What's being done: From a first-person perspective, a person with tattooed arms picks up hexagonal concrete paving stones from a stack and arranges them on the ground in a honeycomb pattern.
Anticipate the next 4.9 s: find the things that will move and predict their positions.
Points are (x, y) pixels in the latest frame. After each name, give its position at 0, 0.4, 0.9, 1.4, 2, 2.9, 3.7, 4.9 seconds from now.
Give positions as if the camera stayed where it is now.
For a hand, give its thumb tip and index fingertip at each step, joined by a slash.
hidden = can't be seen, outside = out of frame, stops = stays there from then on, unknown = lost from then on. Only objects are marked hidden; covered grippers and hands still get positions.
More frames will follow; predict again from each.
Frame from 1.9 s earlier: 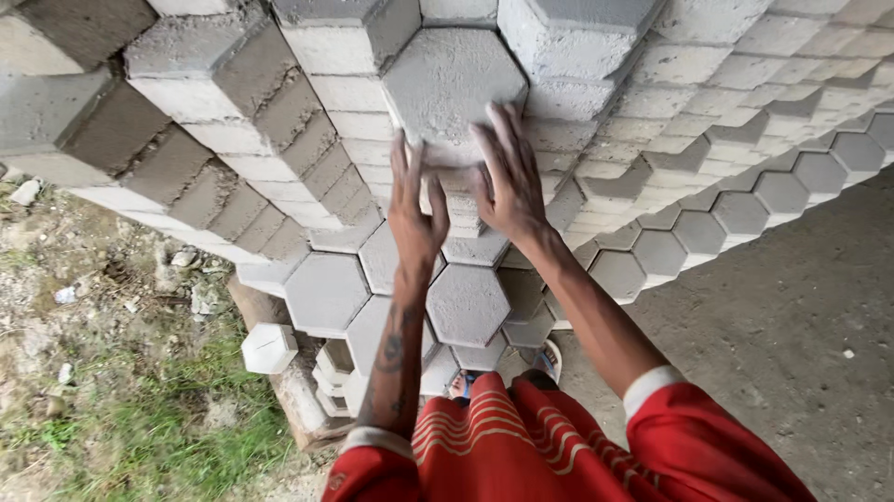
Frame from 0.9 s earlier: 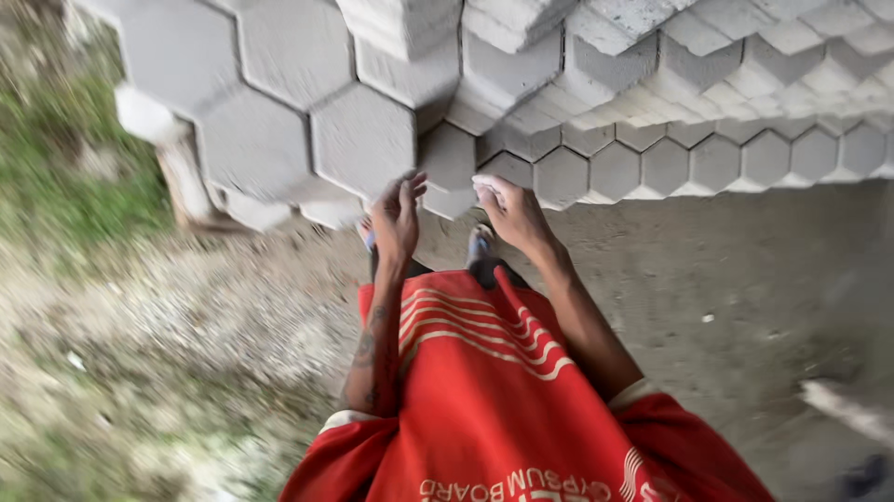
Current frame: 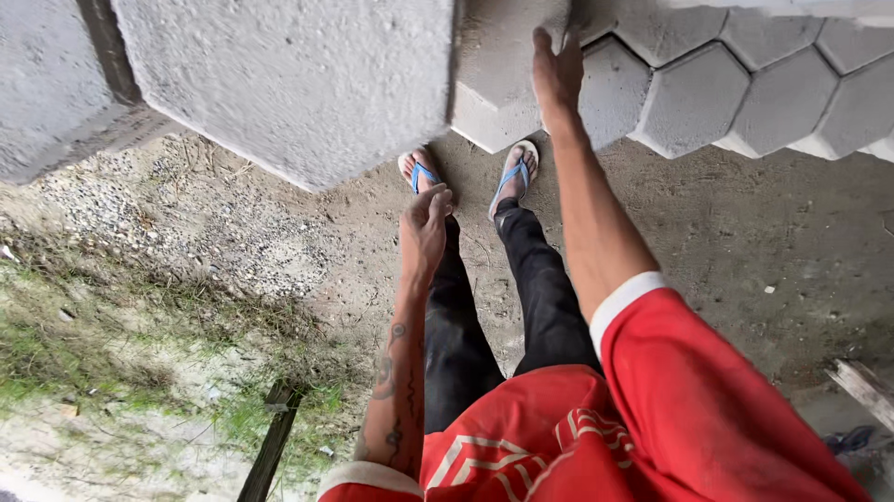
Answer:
gray hexagonal concrete paver: (506, 50) (500, 116) (495, 122) (497, 123) (500, 127) hidden hidden hidden
left hand: (444, 194)/(451, 187) (443, 189)/(444, 196) (456, 133)/(459, 167) (439, 117)/(437, 149) (443, 123)/(454, 146) unknown
right hand: (541, 28)/(576, 24) (493, 157)/(495, 172) (566, 89)/(553, 143) (560, 99)/(563, 125) (566, 120)/(558, 138) unknown

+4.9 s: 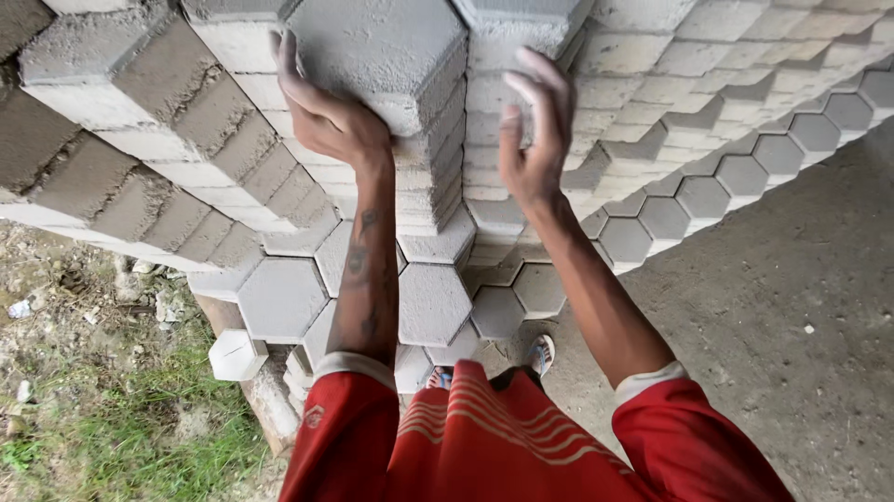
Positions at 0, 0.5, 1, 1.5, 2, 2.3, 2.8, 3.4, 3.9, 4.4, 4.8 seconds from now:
left hand: (286, 86)/(285, 36) (524, 37)/outside outside outside outside outside outside outside outside outside outside
right hand: (512, 102)/(507, 74) (616, 53)/(608, 15) outside outside outside outside outside outside outside outside outside

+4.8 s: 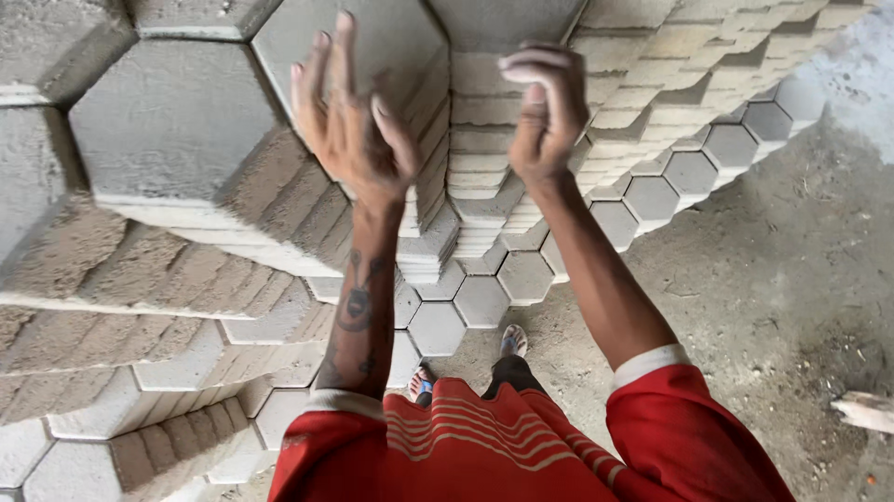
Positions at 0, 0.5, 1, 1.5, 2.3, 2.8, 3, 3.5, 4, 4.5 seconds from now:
left hand: (380, 100)/(405, 75) outside outside outside outside outside outside outside outside outside
right hand: (536, 85)/(509, 74) outside outside outside outside outside outside outside outside outside

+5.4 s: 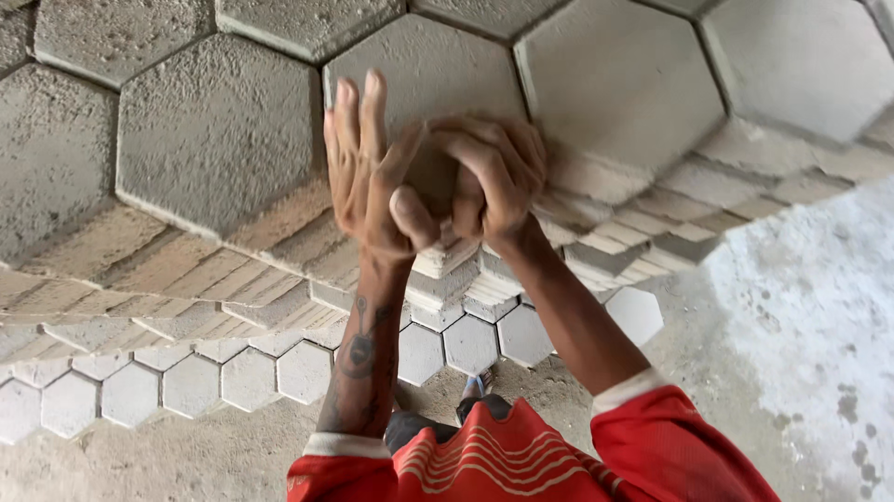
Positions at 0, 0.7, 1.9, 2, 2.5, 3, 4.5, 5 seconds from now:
left hand: (402, 194)/(422, 125) (516, 211)/(527, 166) (719, 158)/(780, 126) (792, 147)/(829, 116) (881, 143)/(864, 82) (727, 193)/(705, 155) outside outside
right hand: (459, 175)/(438, 140) (660, 211)/(646, 206) (873, 172)/(843, 160) outside outside/(845, 65) (773, 173)/(751, 174) outside outside

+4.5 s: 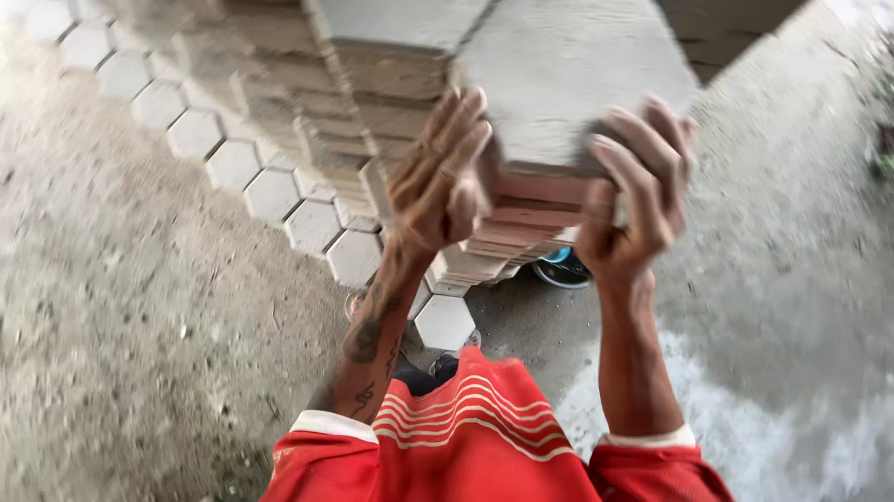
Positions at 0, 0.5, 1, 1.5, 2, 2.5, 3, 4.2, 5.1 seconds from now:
gray hexagonal concrete paver: hidden hidden hidden hidden hidden hidden (186, 15) (230, 2) (238, 28)
left hand: (456, 184)/(482, 131) (233, 157)/(266, 162) (193, 173)/(206, 174) (171, 204)/(186, 205) (165, 218)/(181, 218) (138, 190)/(151, 184) (219, 221)/(230, 218) (146, 13)/(170, 30) (266, 35)/(283, 26)
right hand: (605, 183)/(593, 144) (354, 231)/(353, 220) (229, 153)/(257, 145) (219, 188)/(249, 186) (202, 182)/(228, 177) (221, 188)/(248, 186) (190, 148)/(203, 144) (261, 2)/(297, 23) (230, 40)/(251, 78)

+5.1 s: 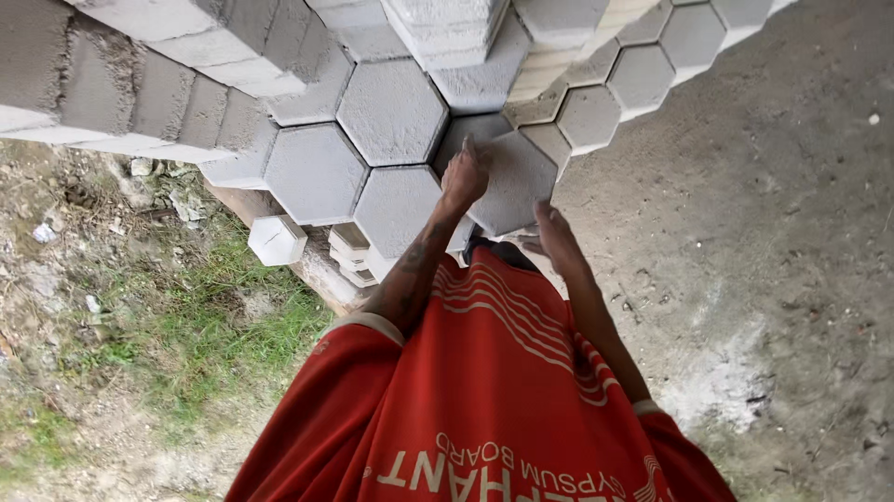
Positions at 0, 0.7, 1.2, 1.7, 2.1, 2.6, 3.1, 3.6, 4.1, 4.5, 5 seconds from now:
gray hexagonal concrete paver: (511, 181) (528, 169) (387, 123) (328, 63) (337, 44) (345, 50) (340, 61) stops
gray hexagonal concrete paver: (467, 137) (467, 137) (467, 137) (467, 137) (467, 137) (467, 137) (476, 153) (492, 168) (505, 171) (500, 137) (343, 103)
left hand: (484, 161)/(469, 136) (513, 136)/(493, 129) (348, 114)/(357, 117) (294, 78)/(318, 104) (297, 96)/(310, 82) (317, 96)/(313, 91) (466, 164)/(470, 153) (463, 152)/(459, 140) (494, 134)/(478, 142) (461, 112)/(452, 100) (276, 102)/(283, 100)
right hand: (537, 199)/(544, 209) (549, 181)/(566, 185) (414, 124)/(443, 123) (383, 79)/(412, 89) (401, 71)/(408, 81) (407, 71)/(422, 80) (504, 130)/(502, 141) (516, 179)/(535, 174) (524, 194)/(545, 184) (525, 165)/(560, 146) (363, 103)/(410, 74)

